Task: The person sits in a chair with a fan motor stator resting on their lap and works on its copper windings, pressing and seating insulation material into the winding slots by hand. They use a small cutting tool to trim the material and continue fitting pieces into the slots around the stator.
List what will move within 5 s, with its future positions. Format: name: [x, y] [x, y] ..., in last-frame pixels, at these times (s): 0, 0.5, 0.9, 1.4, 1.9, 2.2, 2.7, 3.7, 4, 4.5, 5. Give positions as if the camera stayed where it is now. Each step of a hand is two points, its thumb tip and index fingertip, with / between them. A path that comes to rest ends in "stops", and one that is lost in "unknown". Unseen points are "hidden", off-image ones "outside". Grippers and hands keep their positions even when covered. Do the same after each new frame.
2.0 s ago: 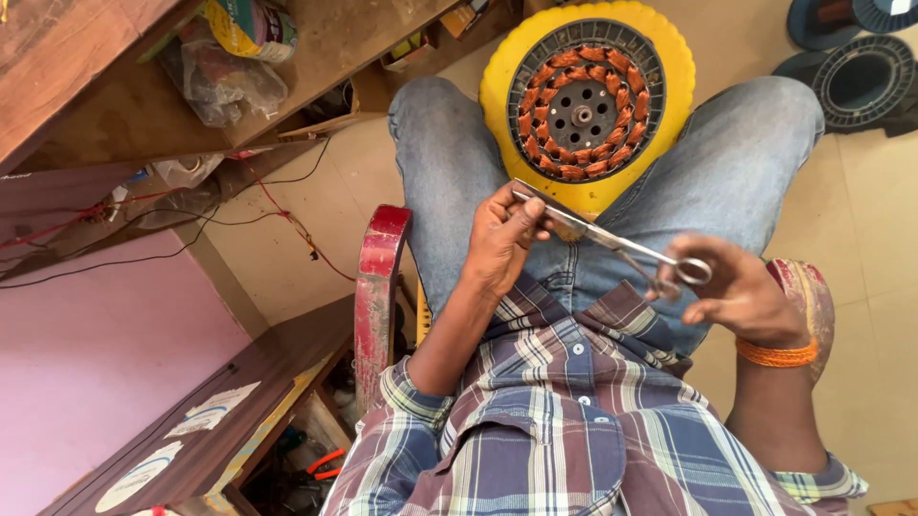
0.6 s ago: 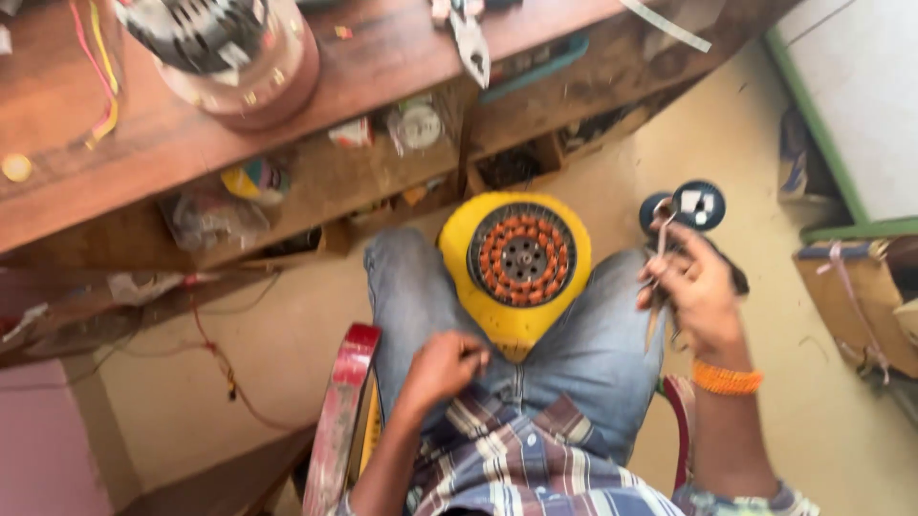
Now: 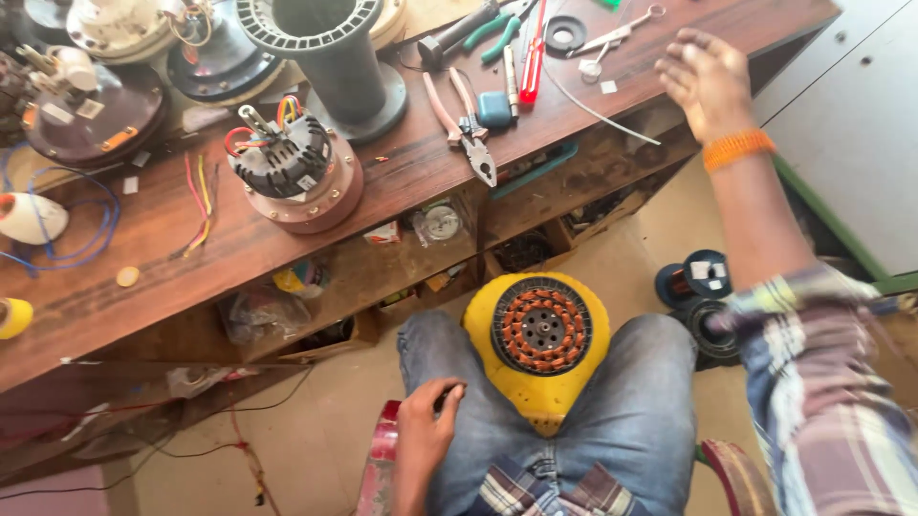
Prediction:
fan motor stator with copper windings: [542, 327] [538, 325] [544, 328] [540, 343] [543, 349] [533, 353] stops
left hand: [463, 381]/[462, 374] [553, 266]/[538, 267] [502, 296]/[510, 296] [508, 347]/[511, 344] [499, 319]/[499, 307] [490, 354]/[495, 347] [491, 383]/[494, 379] [580, 354]/[581, 340] [589, 373]/[586, 318] [584, 368]/[585, 335] [568, 357]/[580, 340]
right hand: [666, 26]/[655, 11] [657, 357]/[636, 342] [656, 327]/[638, 316] [657, 335]/[641, 325] [654, 360]/[646, 344] [656, 382]/[646, 366] [603, 348]/[597, 325] [606, 343]/[596, 353] [613, 337]/[601, 345] [597, 346]/[597, 346] [598, 347]/[601, 355]

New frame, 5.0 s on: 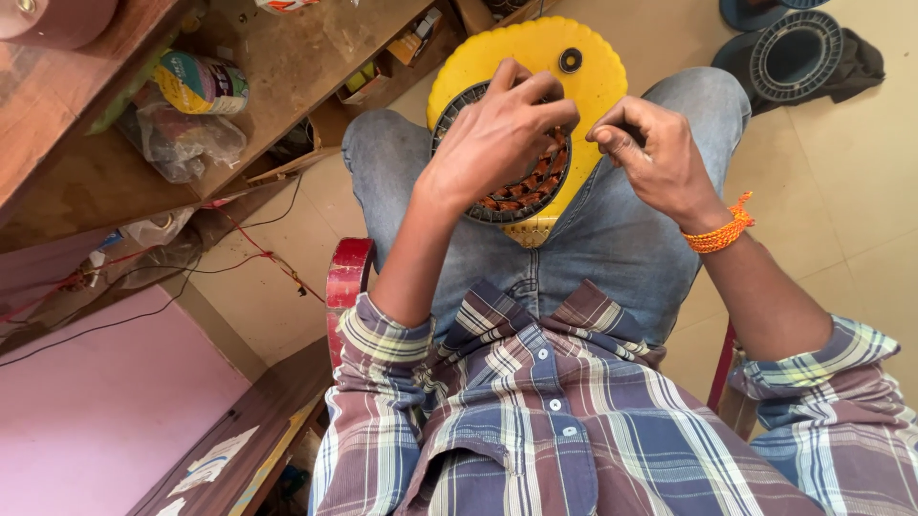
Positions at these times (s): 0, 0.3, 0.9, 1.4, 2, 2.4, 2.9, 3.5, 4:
left hand: [549, 147]/[565, 122] [541, 154]/[571, 81] [574, 159]/[566, 95] [580, 157]/[574, 123] [577, 146]/[576, 126] [571, 142]/[573, 135] stops
right hand: [591, 128]/[597, 136] [586, 137]/[595, 140] [611, 170]/[616, 155] [594, 143]/[600, 133] [612, 92]/[614, 100] [597, 92]/[597, 103] [600, 128]/[598, 103] [592, 113]/[586, 133] [597, 141]/[602, 120]

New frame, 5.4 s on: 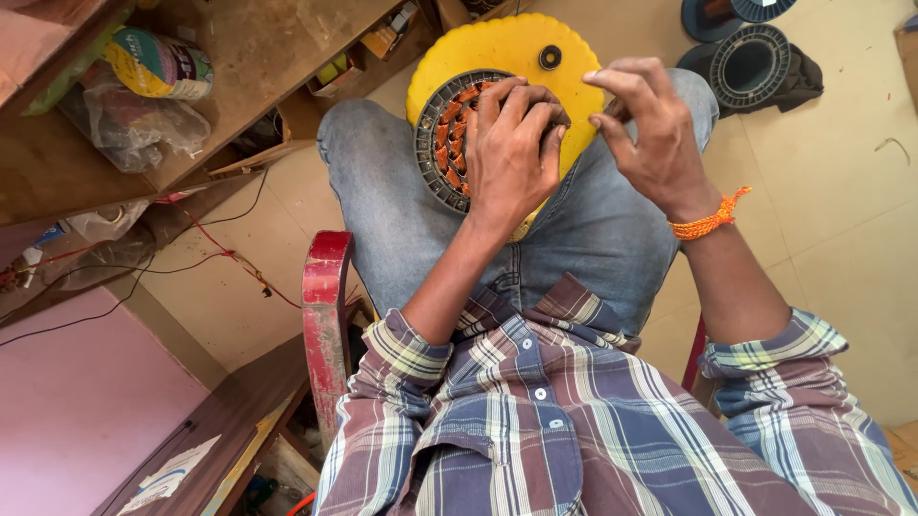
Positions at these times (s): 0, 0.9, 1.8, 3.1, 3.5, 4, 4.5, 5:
right hand: [599, 117]/[592, 94] [590, 101]/[587, 101] [595, 108]/[579, 111] [609, 100]/[599, 99] [598, 123]/[598, 114] [606, 116]/[594, 112] [581, 128]/[586, 124] [577, 131]/[586, 99]

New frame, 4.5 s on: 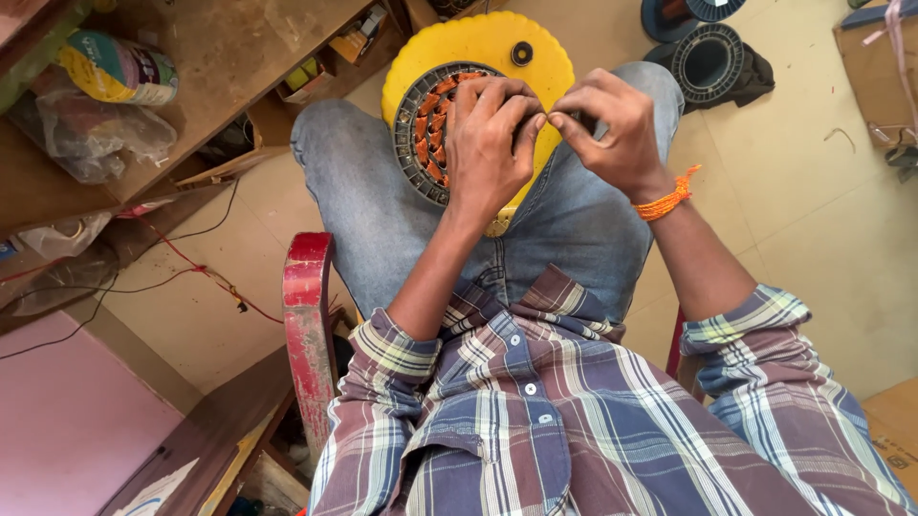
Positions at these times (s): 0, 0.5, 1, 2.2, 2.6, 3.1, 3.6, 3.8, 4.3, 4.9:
right hand: [556, 120]/[561, 117] [553, 122]/[560, 90] [555, 116]/[550, 127] [549, 128]/[560, 113] [563, 107]/[551, 118] [554, 126]/[552, 129] [549, 130]/[556, 114] [550, 128]/[555, 127] [559, 126]/[552, 104] [555, 117]/[545, 138]

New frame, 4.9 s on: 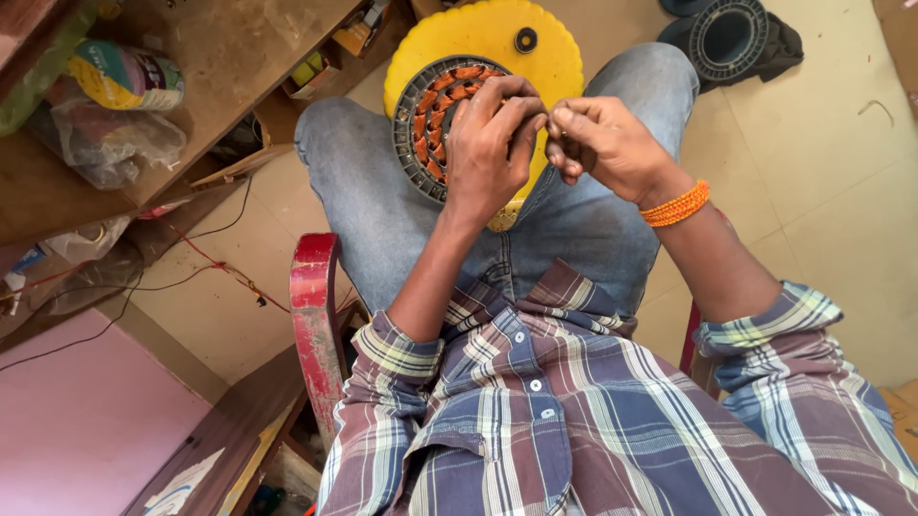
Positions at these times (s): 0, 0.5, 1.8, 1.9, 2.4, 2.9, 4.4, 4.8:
left hand: [539, 119]/[536, 110] [539, 118]/[535, 110] [539, 119]/[535, 109] [537, 119]/[533, 109] [537, 117]/[533, 108] [540, 118]/[534, 110] [531, 124]/[529, 109] [539, 104]/[535, 91]
right hand: [559, 106]/[550, 128] [548, 120]/[565, 107] [559, 117]/[559, 90] [553, 121]/[558, 95] [567, 104]/[558, 95] [551, 119]/[562, 111] [552, 122]/[556, 109] [546, 78]/[530, 86]

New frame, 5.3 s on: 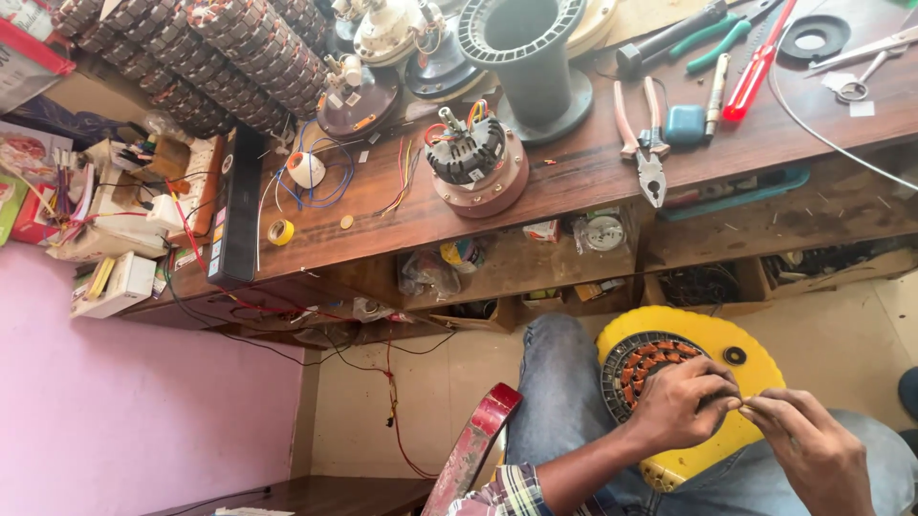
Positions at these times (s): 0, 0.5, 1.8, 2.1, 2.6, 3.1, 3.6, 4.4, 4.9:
right hand: [744, 403]/[752, 387] [749, 384]/[747, 362] [740, 398]/[734, 373] [743, 388]/[740, 369] [740, 405]/[734, 378] [731, 391]/[724, 393] [728, 394]/[719, 404] [729, 399]/[731, 376] [732, 392]/[740, 377]

